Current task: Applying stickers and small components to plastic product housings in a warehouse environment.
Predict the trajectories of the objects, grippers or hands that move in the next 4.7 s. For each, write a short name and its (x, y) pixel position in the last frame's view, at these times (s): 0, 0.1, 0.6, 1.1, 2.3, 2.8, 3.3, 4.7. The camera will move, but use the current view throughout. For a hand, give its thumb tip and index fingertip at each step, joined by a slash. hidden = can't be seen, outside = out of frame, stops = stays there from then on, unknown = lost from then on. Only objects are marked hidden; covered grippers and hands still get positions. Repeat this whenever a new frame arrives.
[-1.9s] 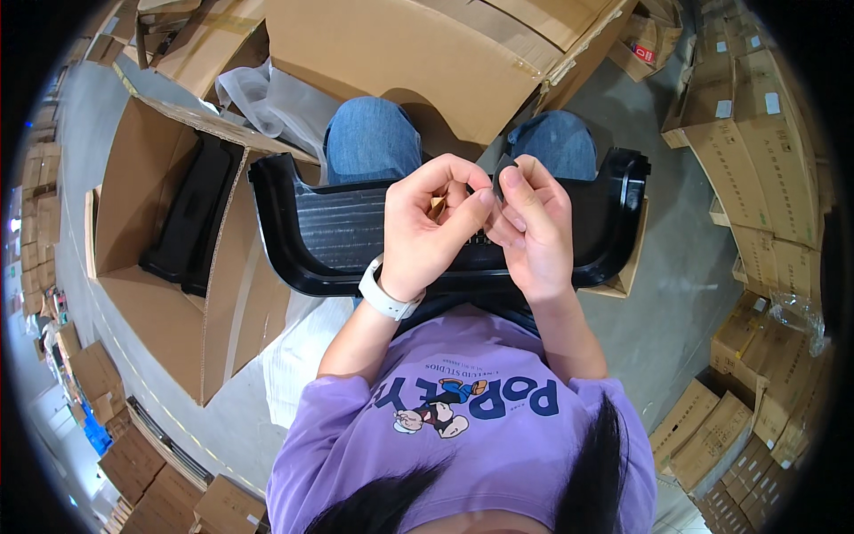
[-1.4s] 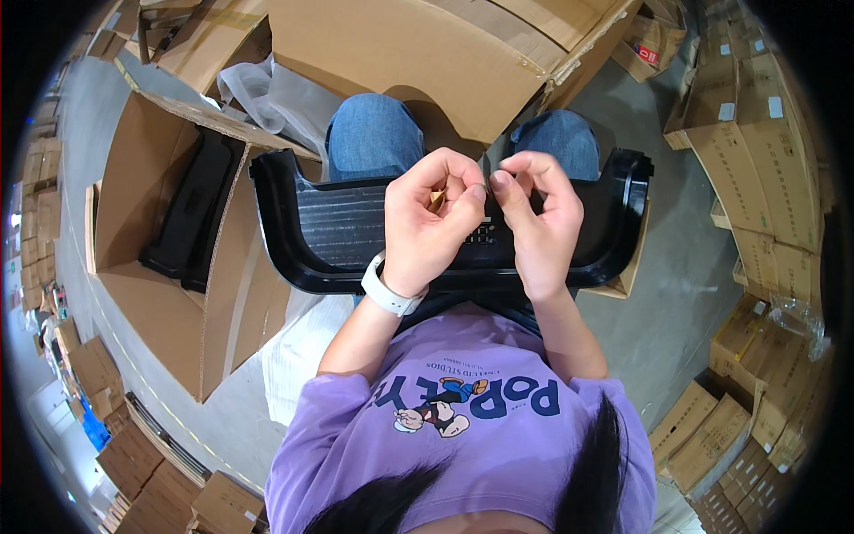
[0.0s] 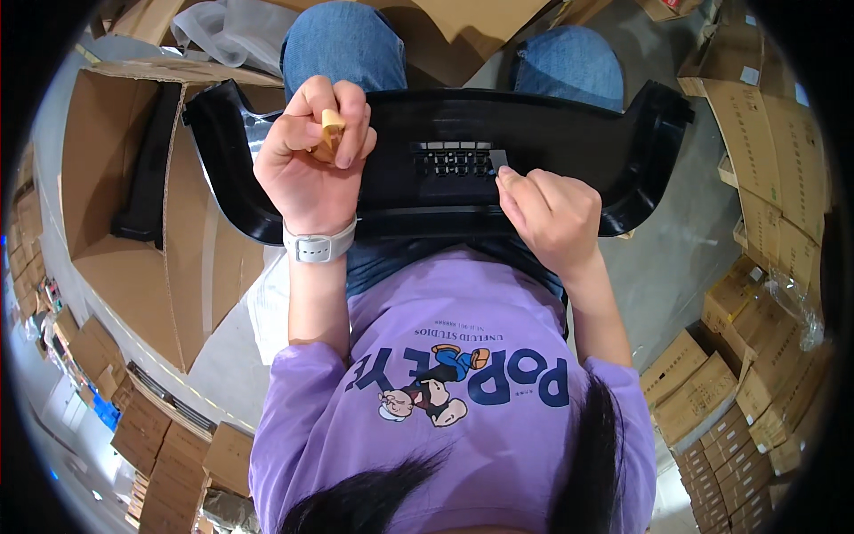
black plastic housing: (440, 163) (440, 163) (440, 163) (440, 163) (414, 167) (408, 185) (86, 217) (130, 173)
small dark adhesive pad: (499, 160) (497, 161) (496, 163) (494, 168) (494, 168) (485, 178) hidden hidden
bunch of yellow backing papers: (330, 133) (337, 127) (296, 155) (312, 141) hidden hidden hidden hidden
left hand: (306, 126)/(311, 131) (313, 122)/(317, 131) (280, 141)/(281, 152) (298, 130)/(293, 142) (385, 32)/(412, 45) (446, 133)/(411, 112) (68, 228)/(72, 244) (132, 124)/(145, 132)
right hand: (508, 182)/(513, 182) (505, 182)/(514, 186) (501, 183)/(516, 197) (512, 193)/(515, 191) (572, 124)/(568, 114) (613, 153)/(610, 136) (479, 133)/(472, 124) outside

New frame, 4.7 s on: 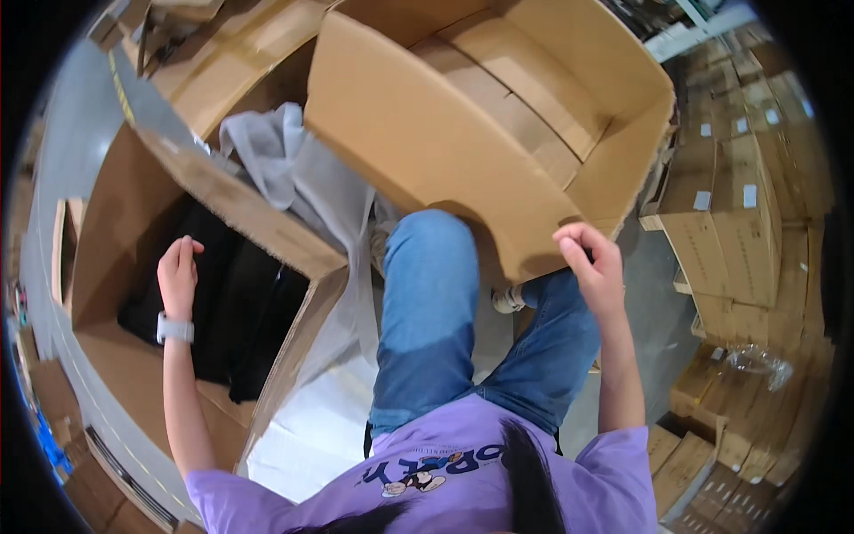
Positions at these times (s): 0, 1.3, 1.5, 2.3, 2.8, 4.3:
black plastic housing: hidden (647, 156) (597, 289) (518, 395) stops
small dark adhesive pad: hidden hidden hidden (591, 398) (557, 381) (558, 367)
left hand: (187, 238)/(200, 254) (612, 295)/(577, 253) (467, 403)/(467, 372) (456, 402)/(440, 389) (557, 384)/(550, 379) (551, 381)/(552, 368)
right hand: (567, 241)/(562, 241) (711, 67)/(675, 107) (719, 201)/(686, 186) (624, 379)/(606, 314) (569, 374)/(568, 359) (573, 365)/(553, 352)

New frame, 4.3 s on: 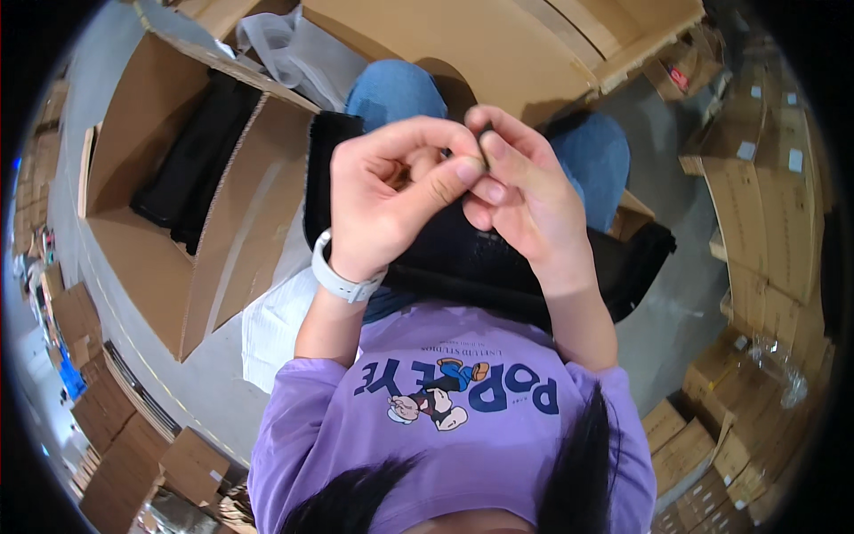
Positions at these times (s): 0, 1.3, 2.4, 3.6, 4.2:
small dark adhesive pad: (483, 144) (474, 132) (563, 221) (525, 262) (527, 264)
bunch of yellow backing papers: (403, 174) (399, 172) (397, 182) (403, 190) (395, 218)
left hand: (475, 164)/(478, 148) (463, 155)/(462, 142) (377, 171)/(377, 182) (381, 166)/(397, 183) (384, 183)/(377, 199)
right hand: (502, 137)/(475, 123) (485, 127)/(470, 111) (576, 237)/(577, 230) (528, 276)/(534, 277) (537, 319)/(539, 303)

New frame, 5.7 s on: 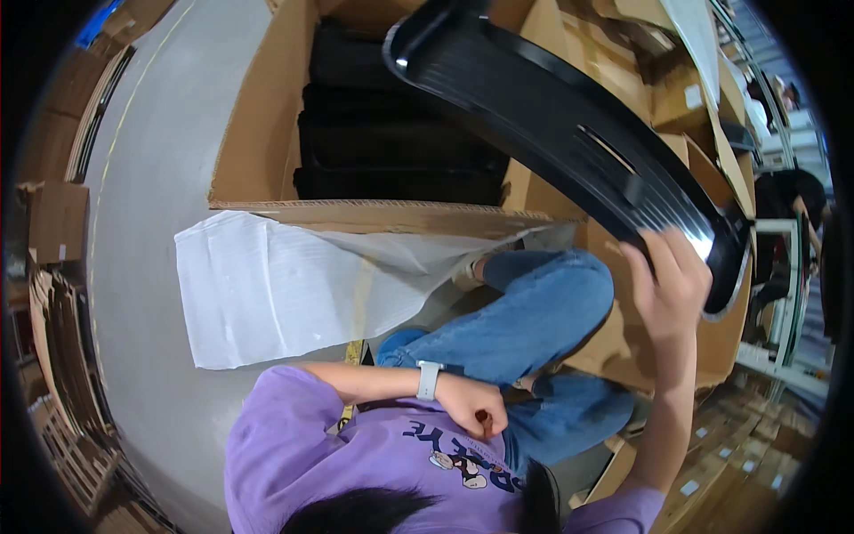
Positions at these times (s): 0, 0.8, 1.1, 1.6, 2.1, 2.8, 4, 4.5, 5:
black plastic housing: (580, 144) (413, 65) (406, 66) (438, 82) stops
left hand: (482, 439)/(483, 435) (492, 361)/(497, 384) (480, 366)/(458, 388) (98, 330)/(115, 286) unknown
right hand: (634, 249)/(647, 238) (459, 87)/(459, 91) (455, 98)/(444, 75) unknown

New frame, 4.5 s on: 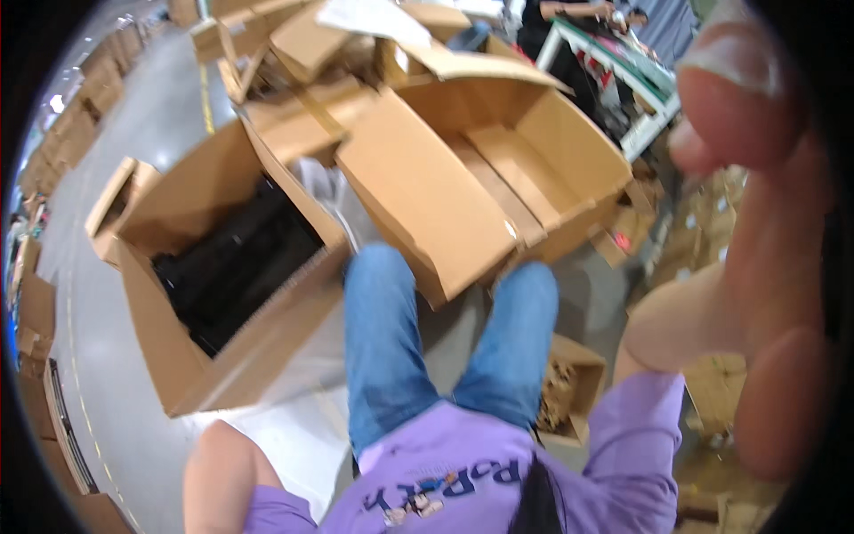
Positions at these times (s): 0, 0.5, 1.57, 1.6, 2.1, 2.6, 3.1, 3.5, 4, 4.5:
empty open cardboard box: (480, 180) (480, 180) (480, 180) (480, 180) (480, 180) (498, 169) (509, 174) (539, 212) (707, 395) (682, 440)
right hand: (785, 430)/(793, 383) outside outside (681, 532)/outside (705, 385)/(714, 390) (501, 229)/(519, 224) (529, 229)/(554, 230) (663, 265)/(678, 280) (747, 492)/(742, 502) (685, 440)/(683, 443)

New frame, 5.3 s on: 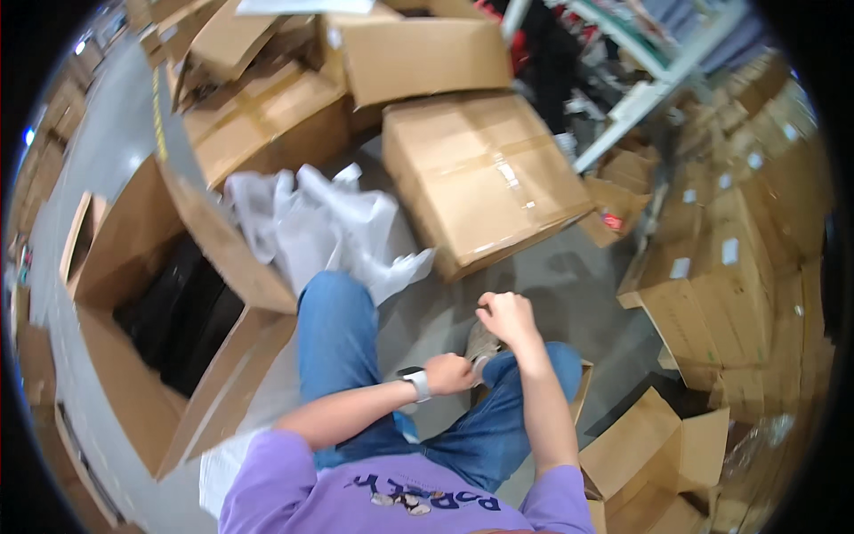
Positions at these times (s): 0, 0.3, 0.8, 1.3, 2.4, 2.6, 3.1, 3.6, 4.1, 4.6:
crumpled white foam sheet: (327, 234) (327, 234) (320, 251) (328, 226) stops
left hand: (474, 376)/(464, 377) (469, 408)/(458, 407) (467, 400)/(457, 403) (523, 393)/(511, 397) (495, 341)/(483, 343) (485, 332)/(475, 333) (479, 310)/(470, 313) (477, 239)/(468, 244) (476, 208)/(467, 208) (474, 211)/(468, 213)
right hand: (482, 307)/(486, 303) (433, 311)/(418, 276) (344, 302)/(338, 280) (403, 394)/(394, 383) (420, 165)/(423, 153) (397, 137)/(404, 115) (385, 150)/(387, 127) (558, 88)/(560, 76) (656, 42)/(669, 39) (650, 44)/(661, 43)

